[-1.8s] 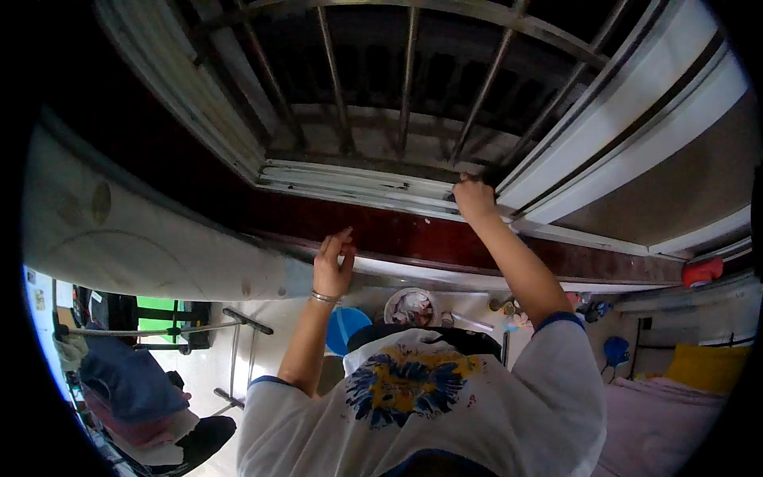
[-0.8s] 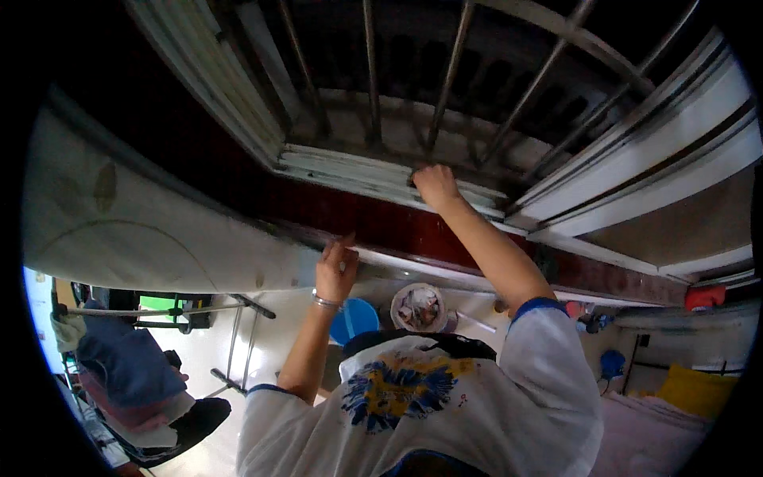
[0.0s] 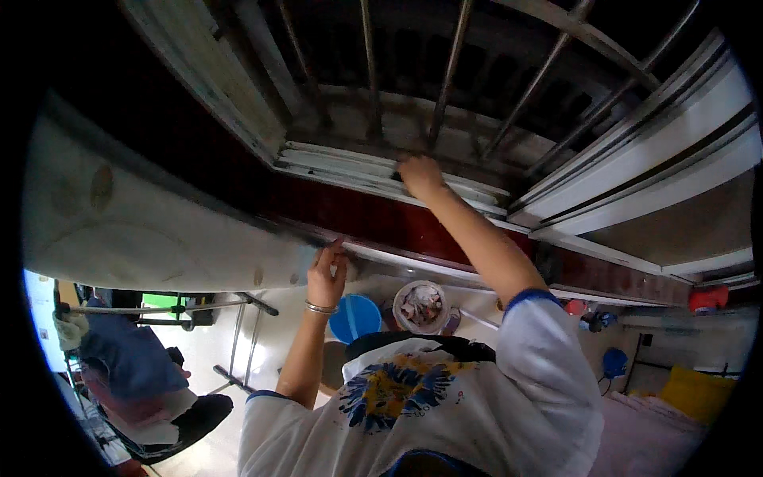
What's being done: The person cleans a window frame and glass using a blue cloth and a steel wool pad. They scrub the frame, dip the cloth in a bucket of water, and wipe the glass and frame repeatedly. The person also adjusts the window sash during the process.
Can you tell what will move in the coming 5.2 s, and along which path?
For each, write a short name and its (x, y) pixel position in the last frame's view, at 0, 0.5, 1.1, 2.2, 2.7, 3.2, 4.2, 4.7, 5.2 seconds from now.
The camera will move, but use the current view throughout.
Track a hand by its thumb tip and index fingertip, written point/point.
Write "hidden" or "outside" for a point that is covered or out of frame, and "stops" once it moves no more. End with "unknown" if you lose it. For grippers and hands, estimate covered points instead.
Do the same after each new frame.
steel wool pad: (401, 174) (399, 172) (474, 193) (406, 180) (413, 174) (471, 192) (444, 183) (404, 168) (423, 175)
blue cloth: (545, 260) (545, 260) (545, 260) (522, 272) (514, 267) (516, 264) (497, 258) (499, 258) (503, 256)
left hand: (339, 260)/(339, 242) (344, 255)/(344, 239) (382, 254)/(387, 235) (398, 189)/(408, 169) (407, 179)/(412, 161) (458, 198)/(459, 189) (438, 183)/(436, 180) (403, 165)/(398, 168) (423, 183)/(419, 168)
right hand: (409, 175)/(403, 172) (405, 174)/(403, 173) (479, 200)/(477, 191) (530, 280)/(531, 265) (515, 277)/(519, 260) (518, 272)/(520, 254) (501, 267)/(503, 249) (506, 267)/(506, 249) (508, 266)/(508, 248)

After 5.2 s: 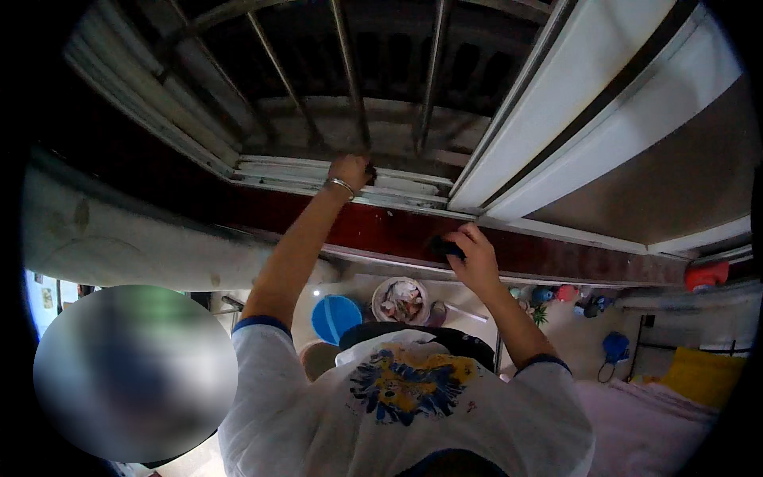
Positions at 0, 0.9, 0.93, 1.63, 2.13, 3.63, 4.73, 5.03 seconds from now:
steel wool pad: (367, 174) (278, 241) (276, 242) (276, 252) (270, 257) (268, 250) (260, 265) (275, 256)
blue cloth: (448, 248) (287, 175) (291, 175) (293, 180) (320, 185) (267, 178) (262, 183) (365, 204)
left hand: (367, 182)/(363, 168) (285, 241)/(273, 232) (285, 242)/(273, 232) (282, 257)/(270, 248) (275, 259)/(264, 251) (277, 252)/(265, 242) (266, 267)/(256, 258) (278, 258)/(268, 250)
right hand: (452, 258)/(448, 239) (300, 177)/(295, 172) (309, 180)/(302, 174) (301, 188)/(290, 179) (325, 194)/(315, 188) (282, 175)/(270, 170) (269, 193)/(264, 188) (366, 206)/(356, 198)

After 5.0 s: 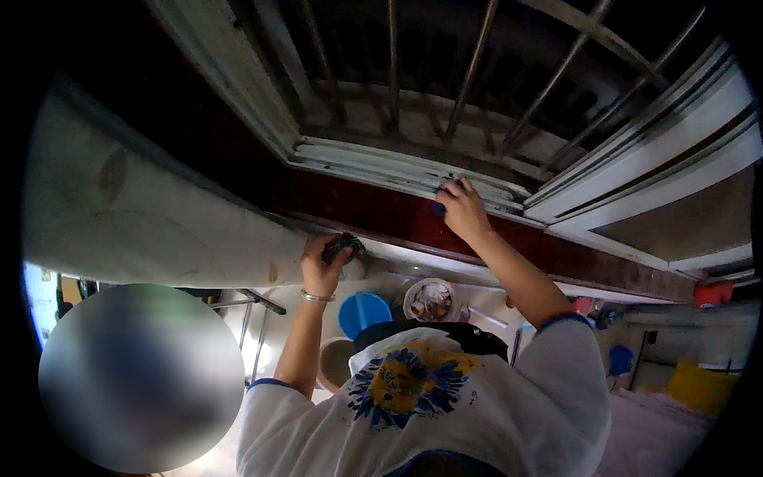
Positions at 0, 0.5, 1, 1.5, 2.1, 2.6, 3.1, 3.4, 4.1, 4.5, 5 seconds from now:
steel wool pad: (342, 248) (327, 278) (348, 261) (374, 257) (401, 263) (397, 248) (405, 204) (365, 215) (388, 211) (385, 223) (433, 218)
blue cloth: (441, 202) (302, 157) (432, 191) (422, 227) (520, 243) (472, 225) (457, 229) (398, 213) (436, 208) (488, 229) (469, 232)
left hand: (345, 251)/(335, 241) (333, 280)/(318, 273) (353, 265)/(339, 257) (381, 262)/(369, 252) (406, 267)/(396, 256) (407, 252)/(397, 238) (405, 214)/(405, 199) (370, 218)/(361, 205) (388, 217)/(384, 203) (386, 230)/(382, 215) (434, 230)/(437, 213)
right hand: (441, 204)/(433, 195) (302, 173)/(299, 165) (427, 201)/(423, 189) (429, 236)/(424, 226) (515, 245)/(514, 235) (466, 243)/(463, 235) (451, 250)/(449, 240) (395, 231)/(389, 220) (433, 228)/(427, 219) (489, 242)/(481, 230) (475, 246)/(466, 233)

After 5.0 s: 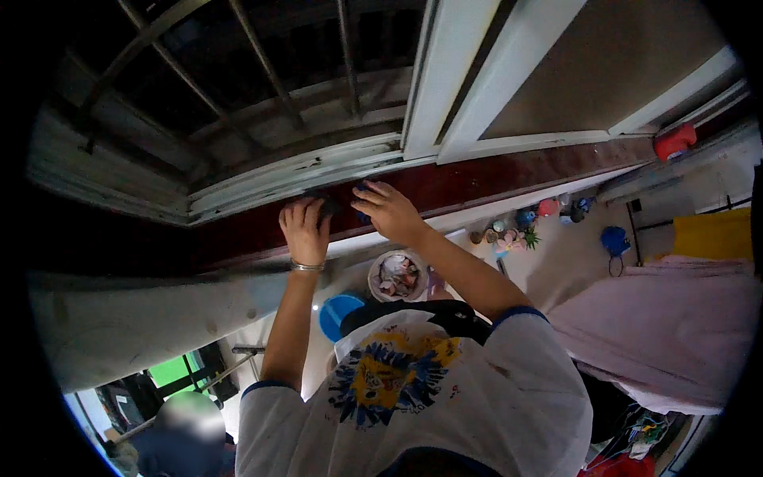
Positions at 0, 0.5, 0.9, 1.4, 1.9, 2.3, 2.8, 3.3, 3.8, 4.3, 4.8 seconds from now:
blue cloth: (362, 200) (443, 174) (555, 157) (572, 152) (527, 157) (592, 161) (471, 177) (582, 159) (528, 155) (547, 157) (506, 156)
left hand: (327, 216)/(318, 200) (342, 212)/(332, 184) (403, 224)/(403, 201) (432, 225)/(433, 204) (437, 237)/(438, 216) (429, 249)/(430, 228) (416, 257)/(420, 238) (417, 259)/(415, 241) (437, 257)/(438, 237) (429, 253)/(430, 233) (407, 274)/(406, 254)
right hand: (376, 211)/(360, 203) (457, 180)/(442, 174) (561, 168)/(557, 148) (566, 155)/(576, 146) (532, 169)/(533, 153) (590, 168)/(596, 157) (478, 190)/(483, 173) (583, 157)/(589, 152) (521, 160)/(535, 152) (553, 158)/(561, 153) (502, 159)/(518, 157)

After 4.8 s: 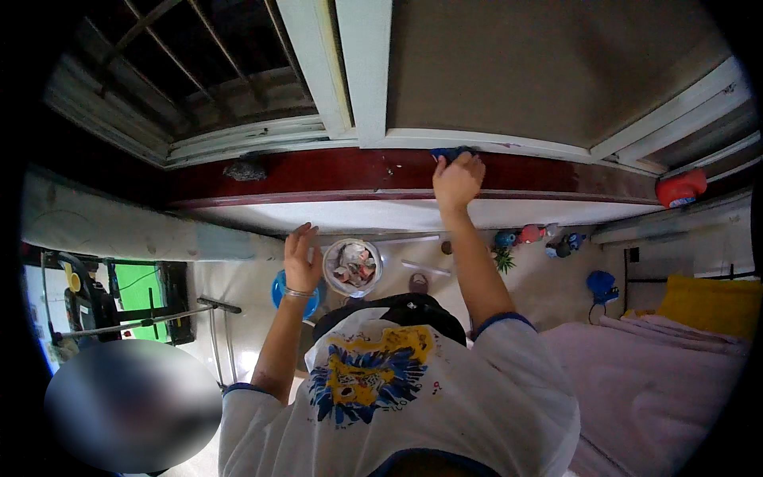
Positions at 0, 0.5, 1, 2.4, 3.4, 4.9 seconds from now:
blue cloth: (452, 155) (392, 150) (436, 163) (399, 185) (313, 164) (396, 161)
left hand: (314, 248)/(315, 228) (299, 247)/(299, 229) (307, 253)/(305, 235) (291, 259)/(288, 241) (268, 274)/(264, 258) (324, 185)/(309, 163)
right hand: (448, 157)/(466, 158) (399, 154)/(406, 153) (443, 167)/(447, 162) (408, 193)/(411, 178) (317, 170)/(312, 156) (391, 175)/(396, 150)

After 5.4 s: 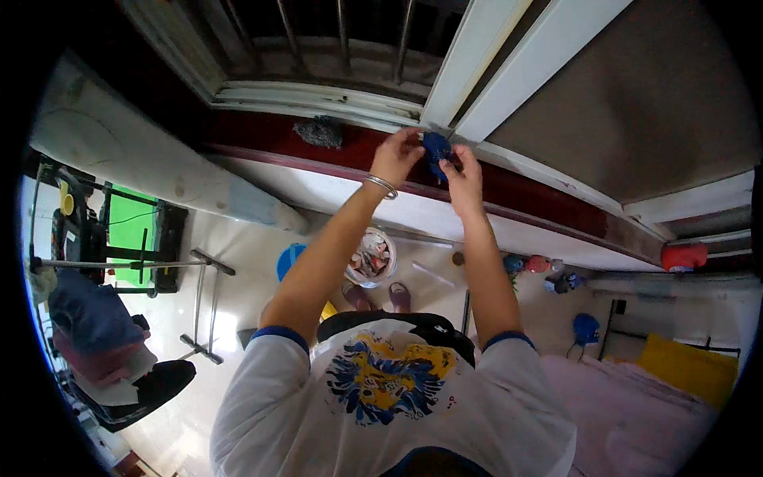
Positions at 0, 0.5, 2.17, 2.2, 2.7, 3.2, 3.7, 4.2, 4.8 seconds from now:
blue cloth: (436, 154) (420, 150) (313, 314) (310, 320) (299, 343) (301, 324) (312, 321) (293, 325) (303, 322)
left hand: (420, 150)/(416, 129) (358, 183)/(356, 163) (315, 332)/(309, 323) (310, 336)/(305, 327) (289, 345)/(292, 344) (301, 330)/(296, 325) (306, 324)/(306, 321) (302, 327)/(297, 325) (296, 322)/(292, 316)
right hand: (443, 162)/(449, 149) (415, 164)/(422, 149) (317, 314)/(305, 312) (314, 320)/(302, 318) (299, 344)/(296, 343) (306, 323)/(300, 318) (308, 314)/(312, 315) (306, 313)/(304, 307) (301, 315)/(303, 316)

